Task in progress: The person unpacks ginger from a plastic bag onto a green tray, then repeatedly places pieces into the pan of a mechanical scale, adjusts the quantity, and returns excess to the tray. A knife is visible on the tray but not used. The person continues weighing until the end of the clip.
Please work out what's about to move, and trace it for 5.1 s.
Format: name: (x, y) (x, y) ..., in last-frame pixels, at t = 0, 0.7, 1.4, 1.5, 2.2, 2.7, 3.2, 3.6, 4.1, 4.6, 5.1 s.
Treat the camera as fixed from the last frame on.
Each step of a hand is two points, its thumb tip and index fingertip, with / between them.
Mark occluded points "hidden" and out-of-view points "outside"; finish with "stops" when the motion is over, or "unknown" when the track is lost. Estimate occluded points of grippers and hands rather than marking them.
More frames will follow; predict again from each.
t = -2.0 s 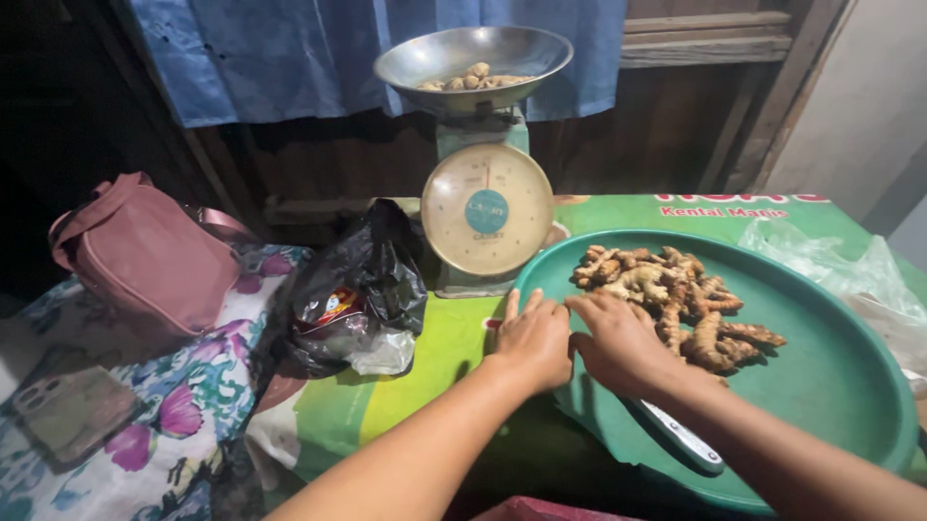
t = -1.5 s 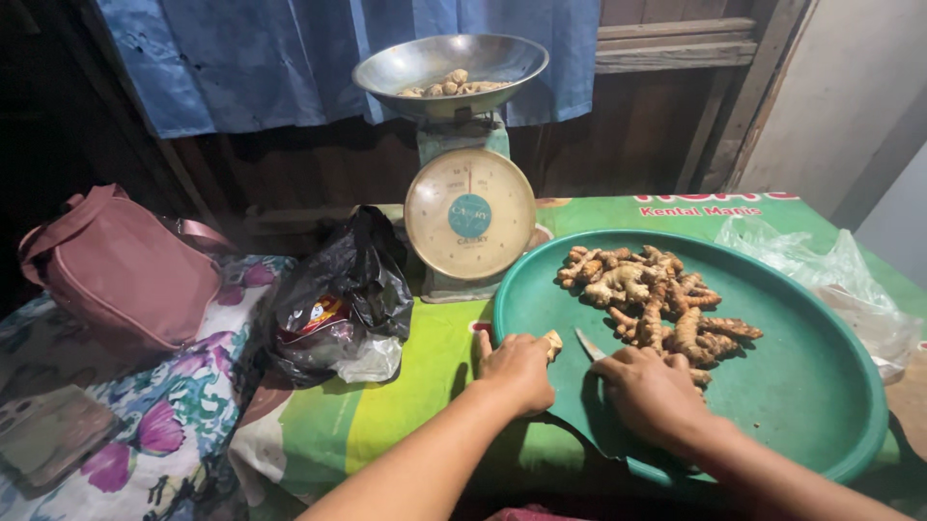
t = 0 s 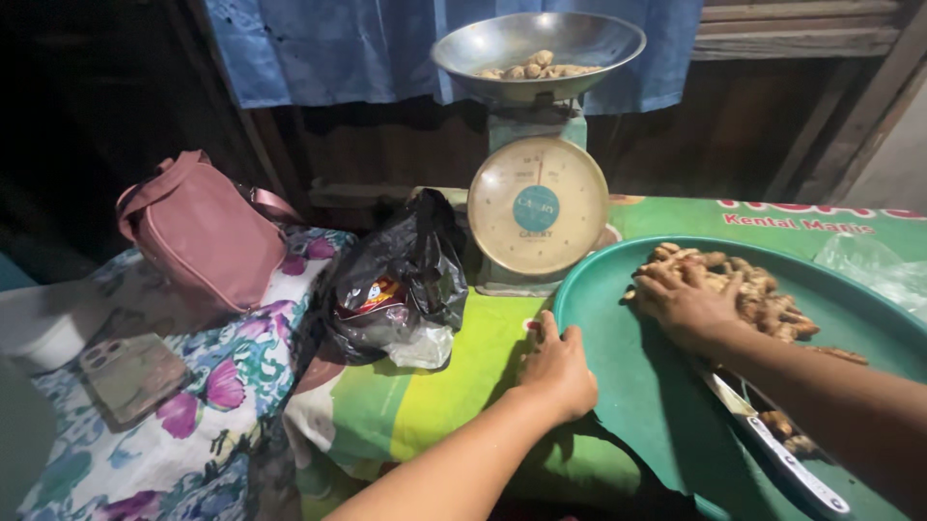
steel scale bowl: (537, 55) (537, 55) (537, 55) (537, 55) (538, 44) (570, 36) (596, 271) (590, 319) (591, 328) (525, 302) (570, 252)
large pale ginger root: (539, 68) (539, 68) (539, 68) (539, 68) (546, 58) (590, 67) (610, 307) (591, 359) (596, 348) (685, 345) (664, 376)
stubby ginger chunk: hidden hidden hidden hidden hidden (605, 91) (648, 330) hidden hidden hidden hidden
white-handled knife: (759, 430) (759, 430) (793, 435) (786, 428) stops
bunch of orange turmeric roots: (768, 379) (811, 376) (866, 397) (859, 403) stops
pile of mixed ginger and turmeric: (717, 289) (797, 303) (802, 312) stops
left hand: (581, 376)/(564, 330) (579, 372)/(565, 332) (582, 359)/(570, 320) (593, 304)/(571, 277) (514, 67)/(512, 60) (529, 65)/(533, 79) (565, 353)/(577, 328) (555, 387)/(567, 367) (548, 381)/(554, 360) (457, 345)/(466, 331) (475, 295)/(484, 276)
right hand: (639, 306)/(638, 277) (669, 279)/(681, 268) (731, 364)/(716, 323) (702, 306)/(701, 282) (599, 58)/(595, 69) (656, 88)/(654, 91) (699, 335)/(717, 315) (623, 426)/(582, 291) (616, 378)/(594, 329) (657, 362)/(694, 347) (688, 285)/(690, 274)

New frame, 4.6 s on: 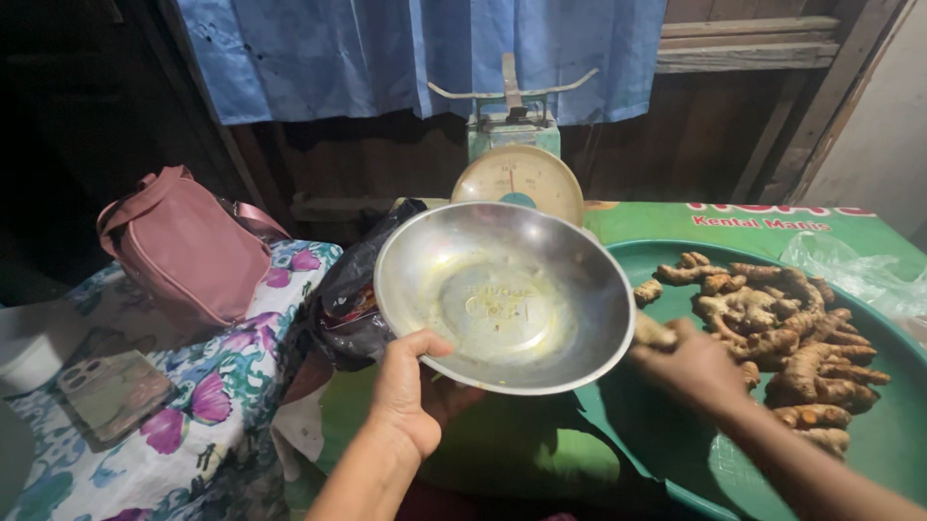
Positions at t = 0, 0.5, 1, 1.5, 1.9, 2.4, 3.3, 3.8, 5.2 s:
steel scale bowl: (504, 297) (541, 245) (545, 66) (522, 69) stops
large pale ginger root: (655, 336) (638, 367) stops
bunch of orange turmeric roots: (814, 391) (814, 391) (814, 391) (814, 391) (814, 391) (814, 391) (805, 372) (829, 356) (526, 67)
left hand: (443, 340)/(451, 328) (457, 288)/(466, 274) (466, 50)/(474, 68) (452, 51)/(460, 60) (454, 64)/(463, 70) (552, 183)/(551, 186) (767, 413)/(755, 312) (808, 405)/(844, 317) (524, 53)/(543, 47)
right hand: (631, 354)/(665, 340) (654, 279)/(657, 270) (657, 74)/(657, 70) (619, 47)/(608, 61) (615, 43)/(600, 58) (704, 185)/(689, 195) (800, 441)/(806, 328) (813, 401)/(819, 334) (543, 55)/(535, 62)

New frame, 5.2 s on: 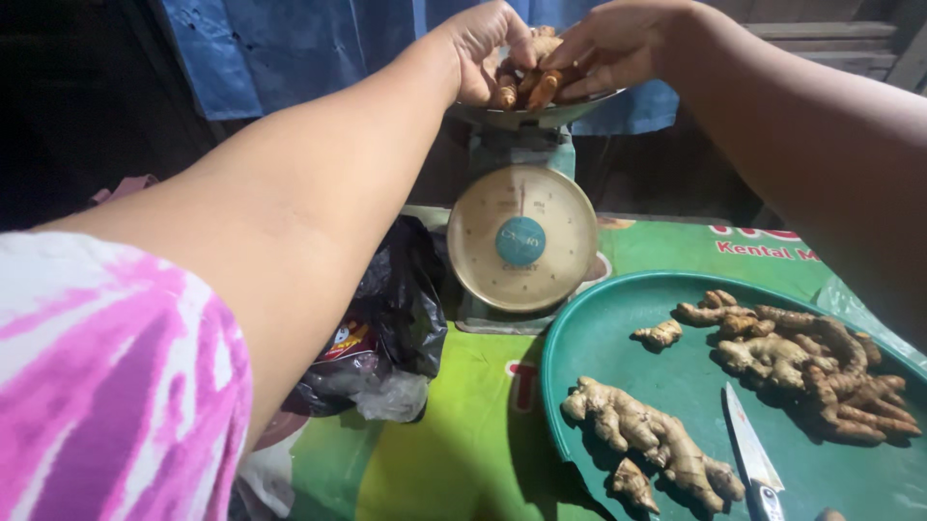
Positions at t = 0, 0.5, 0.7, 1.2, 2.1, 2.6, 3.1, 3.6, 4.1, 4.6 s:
bunch of orange turmeric roots: (533, 75) (538, 79) (537, 89) (545, 90) (526, 83) stops
slender turmeric finger: hidden hidden hidden hidden hidden hidden hidden hidden (492, 45) (610, 309)
left hand: (531, 58)/(554, 51) (533, 76)/(561, 60) (537, 95)/(565, 78) (518, 88)/(504, 77) (506, 238)/(517, 208) (531, 413)/(540, 381) (533, 322)/(548, 313) (472, 122)/(468, 89) (482, 138)/(478, 106) (593, 304)/(600, 294)
right hand: (554, 60)/(544, 66) (533, 69)/(536, 65) (531, 82)/(536, 75) (531, 72)/(562, 76) (573, 253)/(552, 243) (536, 417)/(527, 405) (548, 317)/(541, 320) (491, 96)/(467, 83) (503, 32)/(492, 33) (617, 305)/(612, 318)

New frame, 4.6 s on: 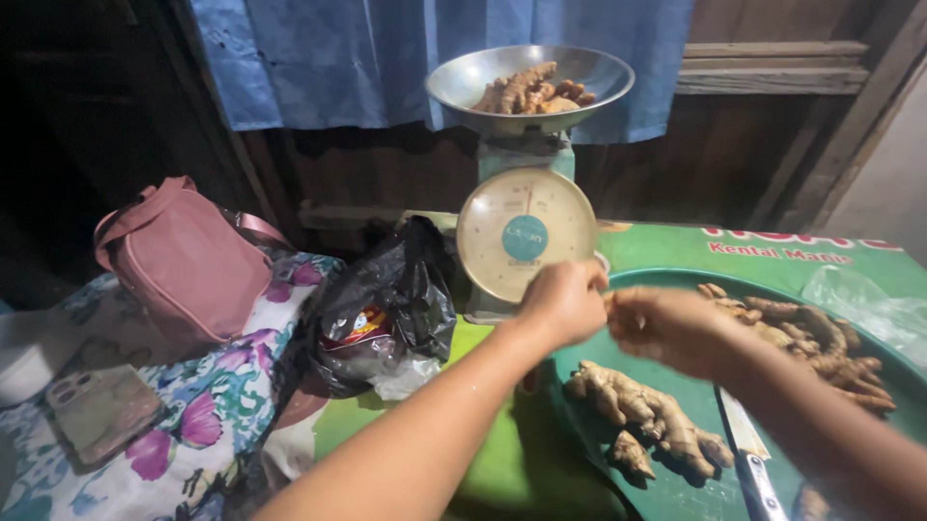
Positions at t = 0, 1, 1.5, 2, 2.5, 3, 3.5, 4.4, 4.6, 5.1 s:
slender turmeric finger: (614, 302) (700, 371) (819, 388) hidden hidden hidden hidden hidden hidden hidden
short thick turmeric piece: (811, 502) (811, 502) (811, 502) (811, 502) (811, 502) (828, 488) (767, 338) (757, 320) stops
left hand: (598, 297)/(604, 288) (604, 413)/(617, 394) (598, 419)/(620, 399) (592, 421)/(603, 406) (597, 419)/(608, 406) (594, 420)/(607, 410) (596, 420)/(606, 406) (596, 437)/(599, 396) (594, 397)/(597, 372) (539, 247)/(533, 200)
right hand: (621, 299)/(616, 311) (708, 368)/(696, 373) (826, 369)/(833, 347) (662, 337)/(660, 305) (712, 347)/(722, 357) (814, 492)/(838, 477) (741, 345)/(753, 314) (615, 437)/(595, 390) (611, 392)/(605, 355) (597, 215)/(584, 203)

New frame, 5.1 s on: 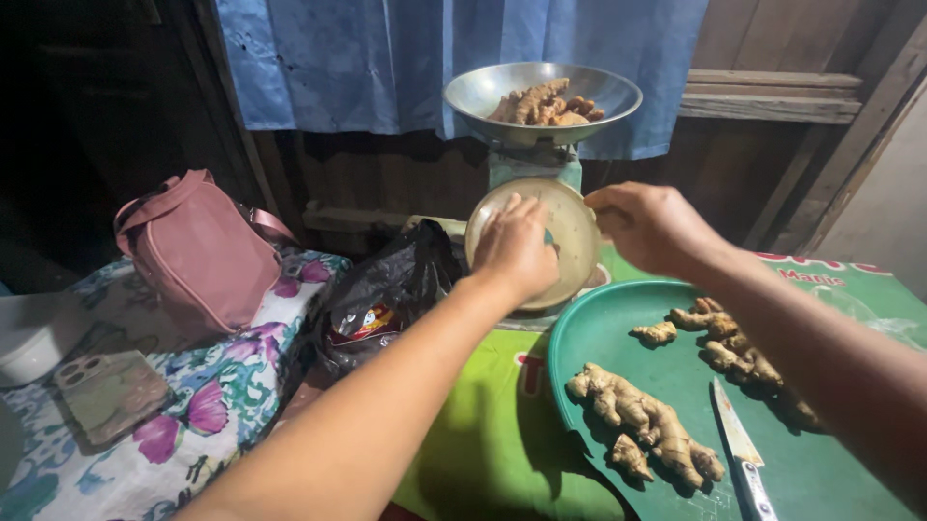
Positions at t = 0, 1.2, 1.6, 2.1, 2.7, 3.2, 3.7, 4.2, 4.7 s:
small orange turmeric piece: hidden hidden hidden hidden (534, 93) (587, 105) (598, 116) (723, 345) (730, 373)
left hand: (546, 247)/(542, 202) (524, 128)/(526, 110) (529, 105)/(522, 105) (501, 99)/(498, 94) (500, 90)/(500, 76) (504, 73)/(513, 64) (524, 116)/(537, 110) (623, 291)/(641, 287) (601, 183)/(592, 191)
right hand: (602, 218)/(590, 207) (579, 96)/(571, 94) (574, 93)/(542, 86) (567, 89)/(564, 89) (538, 98)/(525, 93) (575, 91)/(567, 87) (610, 136)/(597, 131) (744, 325)/(733, 320) (657, 175)/(652, 181)

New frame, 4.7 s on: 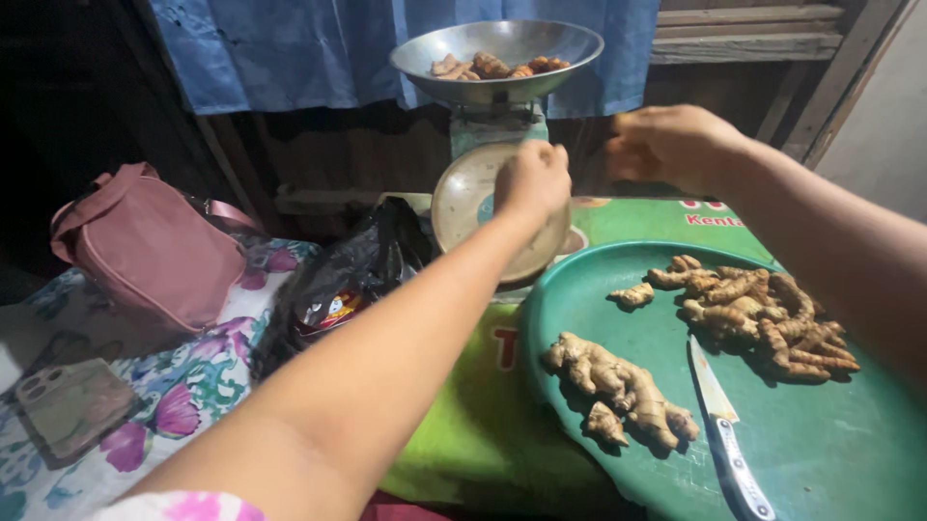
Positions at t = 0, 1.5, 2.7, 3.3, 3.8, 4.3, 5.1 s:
steel scale bowl: (497, 61) (580, 14) (846, 357) (873, 379) outside (651, 80) (510, 56)
bunch of orange turmeric roots: (498, 68) (572, 24) (786, 349) (725, 448) stops
left hand: (564, 146)/(555, 155) (541, 38)/(487, 33) (614, 450)/(612, 429) (615, 425)/(665, 412) (647, 418)/(665, 379) (539, 128)/(516, 109) (451, 47)/(448, 40)
right hand: (626, 132)/(622, 139) (644, 46)/(633, 25) outside outside outside (765, 139)/(756, 147) (608, 32)/(597, 48)

